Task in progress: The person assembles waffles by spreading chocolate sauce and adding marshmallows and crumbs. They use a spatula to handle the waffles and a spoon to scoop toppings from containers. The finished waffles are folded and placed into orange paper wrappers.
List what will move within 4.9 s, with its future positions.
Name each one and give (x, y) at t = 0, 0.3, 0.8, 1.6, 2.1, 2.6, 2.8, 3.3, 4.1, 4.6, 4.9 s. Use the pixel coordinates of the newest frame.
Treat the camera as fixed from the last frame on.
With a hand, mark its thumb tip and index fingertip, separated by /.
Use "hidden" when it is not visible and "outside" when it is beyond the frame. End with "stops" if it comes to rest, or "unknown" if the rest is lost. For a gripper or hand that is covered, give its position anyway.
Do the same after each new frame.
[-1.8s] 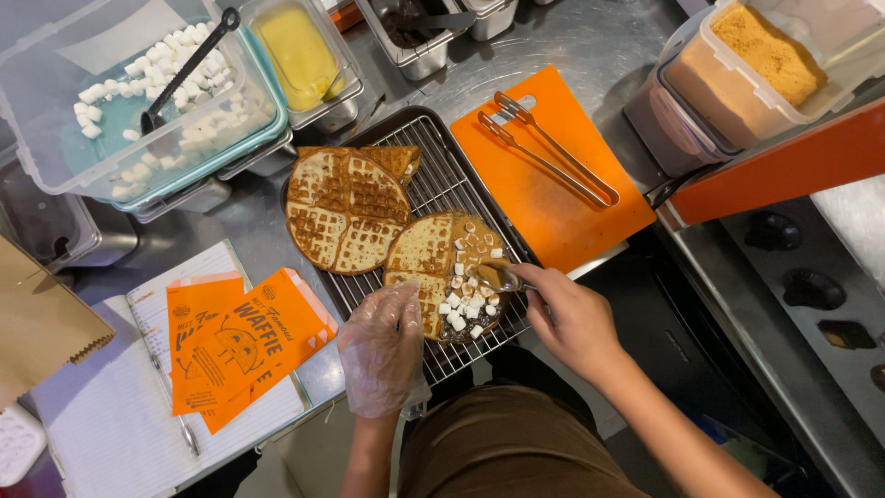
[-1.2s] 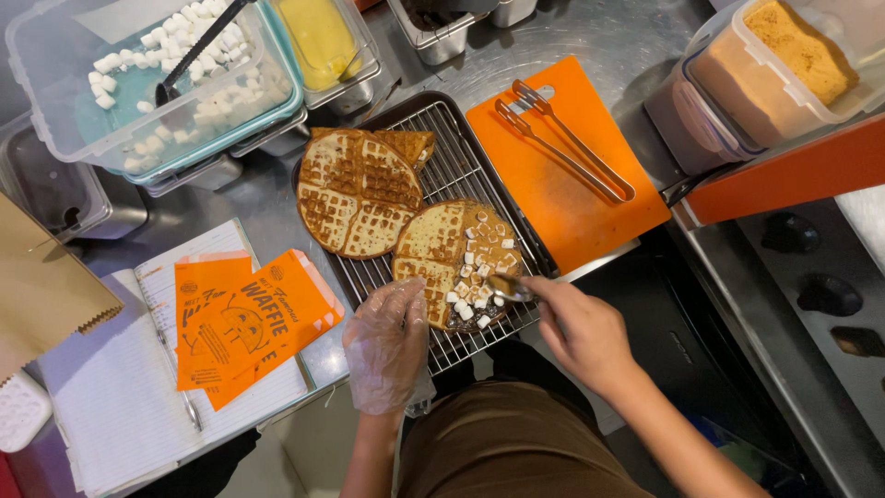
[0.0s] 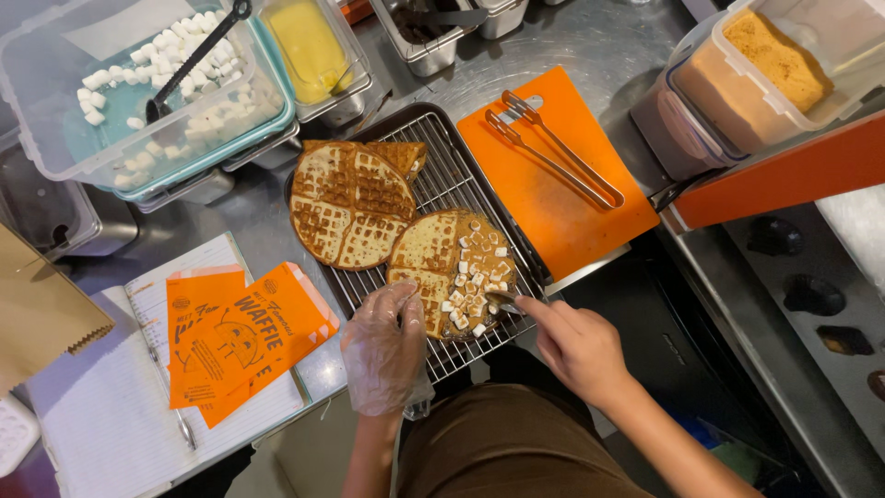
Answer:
metal spoon: (506, 300) (518, 306) (740, 91) hidden hidden hidden hidden hidden hidden hidden hidden
metal tongs: (555, 149) (555, 149) (555, 149) (555, 149) (554, 130) (565, 192) (572, 286) (520, 302) (493, 287) (510, 279) (501, 283)
waffle with marshmallows and crumbs: (451, 274) (451, 274) (463, 279) (460, 256) (465, 246) (461, 260) (471, 265) (484, 295) (452, 276) (475, 257) (467, 263)
orange paper wrapper: (257, 340) (257, 340) (257, 340) (257, 340) (257, 340) (257, 340) (257, 340) (257, 340) (236, 345) (295, 254) (305, 256)
left hand: (412, 301)/(409, 288) (408, 294)/(403, 283) (415, 278)/(410, 281) (487, 310)/(458, 268) (477, 297)/(471, 259) (460, 289)/(431, 252) (460, 292)/(442, 245) (441, 303)/(462, 267) (262, 301)/(258, 286) (371, 261)/(333, 251) (370, 282)/(351, 263)
right hand: (543, 329)/(524, 300) (548, 328)/(540, 299) (765, 140)/(795, 106) (789, 63)/(800, 41) (584, 192)/(584, 166) (612, 224)/(613, 221) (622, 303)/(621, 304) (550, 313)/(547, 304) (528, 311)/(521, 315) (539, 314)/(529, 308) (531, 316)/(524, 314)

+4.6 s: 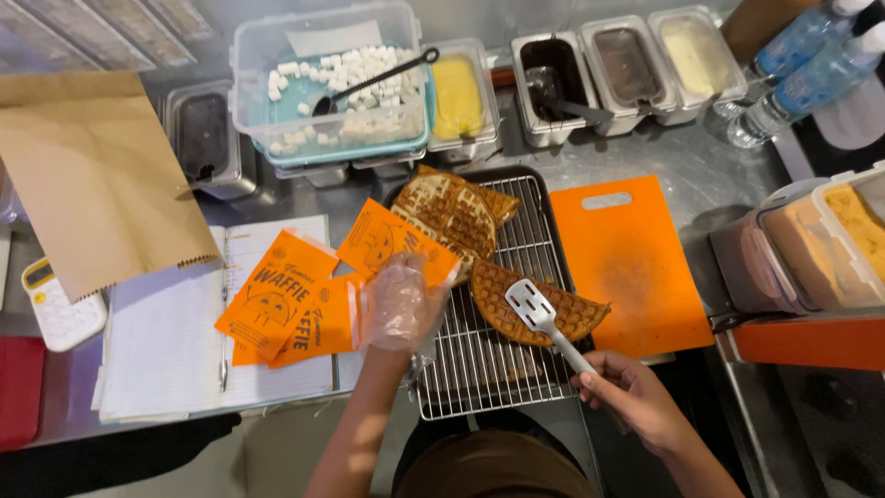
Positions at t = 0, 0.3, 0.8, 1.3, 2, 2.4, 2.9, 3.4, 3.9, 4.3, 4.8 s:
metal tongs: (559, 340) (549, 341) (533, 344) (527, 350) (527, 350) (541, 370) (499, 351) (535, 289) (572, 365) (615, 304) (572, 252)
waffle with marshmallows and crumbs: (536, 307) (526, 311) (506, 314) (514, 319) (522, 309) (540, 319) (475, 305) (453, 300) (403, 231) (409, 236) hidden
round waffle: (445, 221) (445, 221) (445, 221) (445, 221) (445, 221) (445, 221) (445, 221) (445, 221) (478, 319) (481, 328) (481, 328)
folded filled waffle: (498, 205) (498, 205) (498, 205) (498, 205) (498, 205) (498, 205) (498, 205) (498, 205) (498, 205) (498, 205) (462, 209)
orange paper wrapper: (396, 249) (397, 254) (381, 267) (403, 284) (437, 279) (470, 317) (408, 316) (393, 309) (352, 243) (341, 243) (341, 243)
left hand: (450, 278)/(418, 258) (438, 297)/(426, 275) (428, 290)/(425, 285) (471, 325)/(464, 328) (507, 324)/(496, 320) (396, 302)/(392, 280) (379, 295)/(378, 278) (367, 284)/(365, 270) (325, 225)/(328, 215) (350, 218)/(322, 190) (438, 230)/(456, 192)
right hand: (585, 379)/(573, 371) (577, 378)/(568, 376) (563, 380)/(561, 376) (552, 384)/(548, 379) (539, 377)/(535, 376) (539, 386)/(534, 384) (511, 368)/(506, 363) (553, 313)/(553, 313) (609, 393)/(594, 390) (642, 324)/(639, 343) (592, 273)/(586, 262)

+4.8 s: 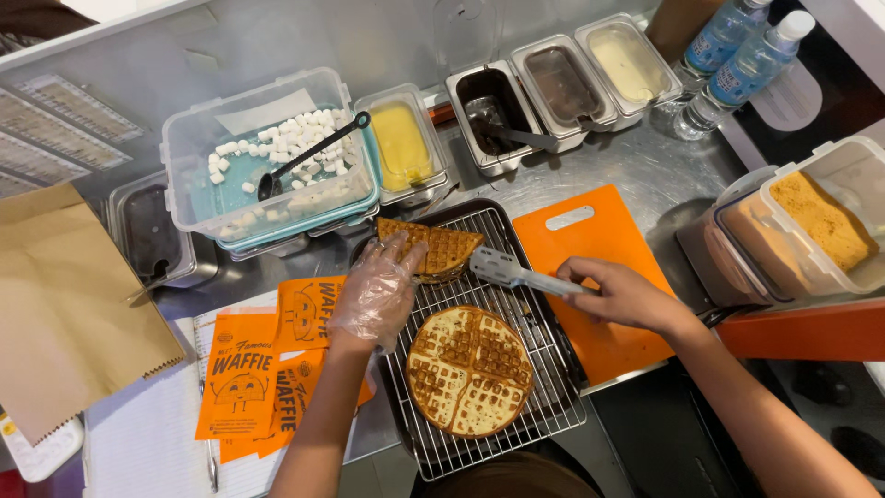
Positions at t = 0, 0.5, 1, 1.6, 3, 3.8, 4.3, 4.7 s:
metal tongs: (542, 282) (527, 267) (520, 270) (534, 288) (474, 260) (467, 256) (495, 265) (512, 271)
folded filled waffle: (430, 250) (424, 252) (431, 254) (435, 253) (429, 250) (434, 249) (460, 244) (478, 246)
left hand: (407, 283)/(418, 241) (401, 286)/(411, 246) (410, 286)/(408, 246) (412, 283)/(410, 245) (396, 282)/(394, 223) (375, 256)/(390, 229) (299, 359)/(297, 351) (246, 392)/(235, 394)
right hand: (567, 298)/(559, 287) (556, 281)/(550, 273) (551, 278)/(547, 277) (564, 296)/(561, 294) (494, 265)/(494, 253) (483, 257)/(481, 266) (514, 272)/(514, 276) (539, 283)/(535, 287)

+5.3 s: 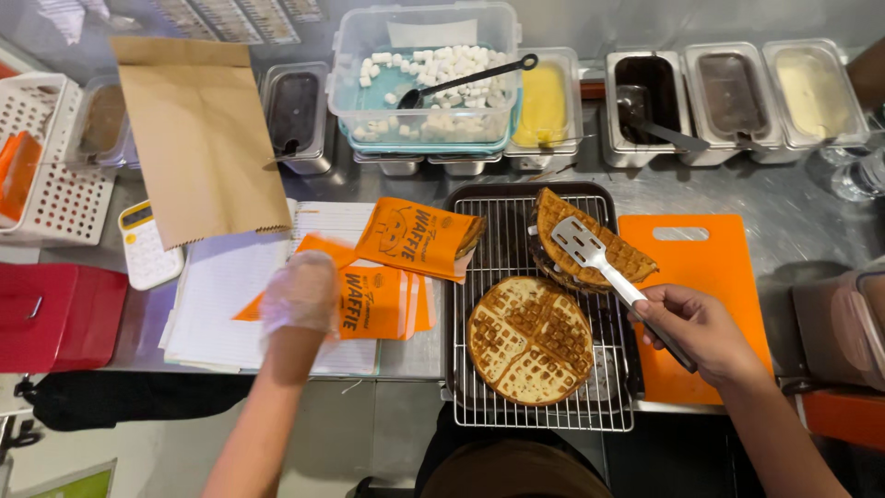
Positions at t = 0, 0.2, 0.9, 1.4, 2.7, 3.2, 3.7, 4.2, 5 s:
metal tongs: (619, 285) (628, 291) (583, 299) (583, 298) (548, 298) (548, 300) (540, 286) (512, 262) (623, 393)
round waffle: (530, 342) (530, 342) (530, 342) (530, 342) (530, 342) (530, 342) (530, 342) (530, 342) (550, 320)
folded filled waffle: (588, 246) (597, 251) (553, 263) (551, 259) (512, 272) (524, 275) (531, 258) (471, 220) (463, 232)
orange paper wrapper: (304, 270) (332, 247) (408, 233) (415, 227) (409, 215) (446, 212) (460, 244) (414, 226) (415, 230)
left hand: (319, 279)/(316, 277) (310, 265)/(316, 271) (466, 227)/(425, 238) (460, 259)/(435, 243) (446, 262)/(448, 249) (483, 264)/(480, 249) (525, 288)/(519, 260) (460, 229)/(448, 216) (563, 307)/(555, 285)
right hand: (642, 307)/(633, 311) (651, 314)/(640, 319) (614, 327)/(602, 325) (611, 324)/(599, 323) (573, 316)/(565, 320) (566, 317)/(561, 320) (527, 299)/(531, 307) (536, 272)/(544, 283) (651, 440)/(650, 418)

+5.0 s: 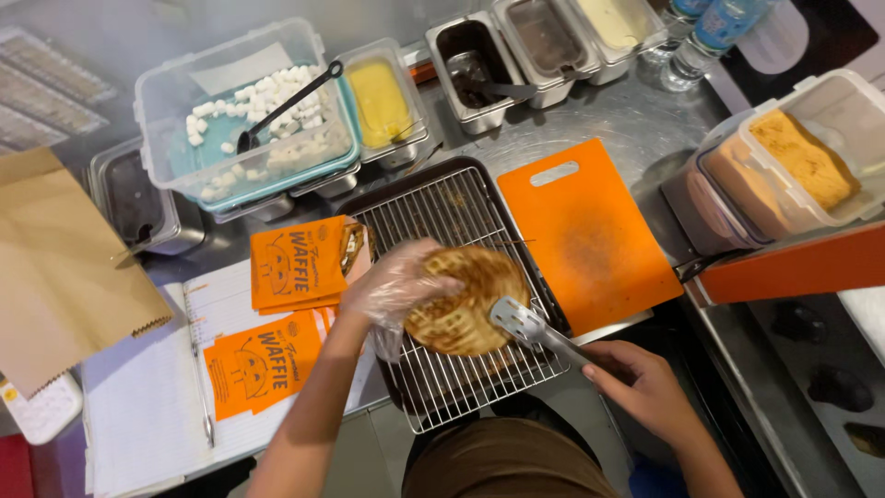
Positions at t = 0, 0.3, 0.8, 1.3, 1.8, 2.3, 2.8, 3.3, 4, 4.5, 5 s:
metal tongs: (550, 339) (547, 300) (537, 296) (537, 285) (543, 271) (589, 234) (590, 218) stops
round waffle: (465, 300) (478, 265) (489, 305) (503, 274) (482, 280) (456, 272) (464, 240) (461, 225) (458, 197) (447, 189) (462, 269)
chocolate spreading spatula: (501, 89) (501, 89) (501, 89) (501, 89) (501, 89) (501, 89) (507, 79) (503, 63) (518, 73) (528, 48) (515, 279)
left hand: (461, 286)/(452, 267) (431, 260)/(436, 251) (444, 258)/(435, 262) (474, 268)/(470, 262) (407, 267)/(457, 242) (405, 259)/(434, 241) (462, 265)/(433, 222) (473, 259)/(414, 209) (402, 193)/(426, 170) (387, 177)/(428, 157) (444, 269)/(404, 223)
right hand: (587, 370)/(583, 351) (572, 336)/(567, 328) (571, 328)/(555, 321) (552, 325)/(556, 318) (547, 316)/(555, 303) (590, 275)/(606, 265) (533, 90)/(529, 86) (529, 60)/(528, 60) (559, 55)/(553, 56) (590, 56)/(578, 55) (570, 307)/(553, 280)

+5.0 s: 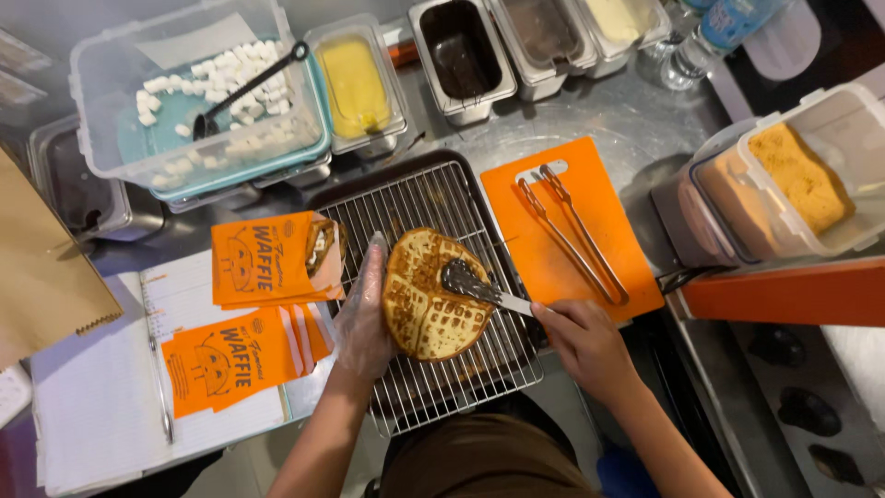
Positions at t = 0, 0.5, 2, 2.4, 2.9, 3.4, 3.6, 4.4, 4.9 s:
round waffle: (436, 295) (452, 333) (469, 341) stops
chocolate spreading spatula: (495, 296) (501, 335) (511, 336) (514, 335) (498, 301) (471, 359) (477, 378) (556, 367) (500, 70)
left hand: (417, 293)/(373, 244) (433, 285)/(434, 247) (428, 278)/(432, 248) (428, 277)/(431, 248) (427, 278)/(431, 245) (426, 276)/(427, 244) (426, 276)/(428, 245) (430, 274)/(431, 241) (446, 367)/(411, 265)
right hand: (550, 330)/(534, 302) (555, 364)/(543, 336) (564, 365)/(540, 339) (561, 376)/(543, 346) (543, 330)/(520, 302) (518, 392)/(493, 363) (525, 400)/(504, 374) (603, 383)/(599, 393) (527, 98)/(524, 83)

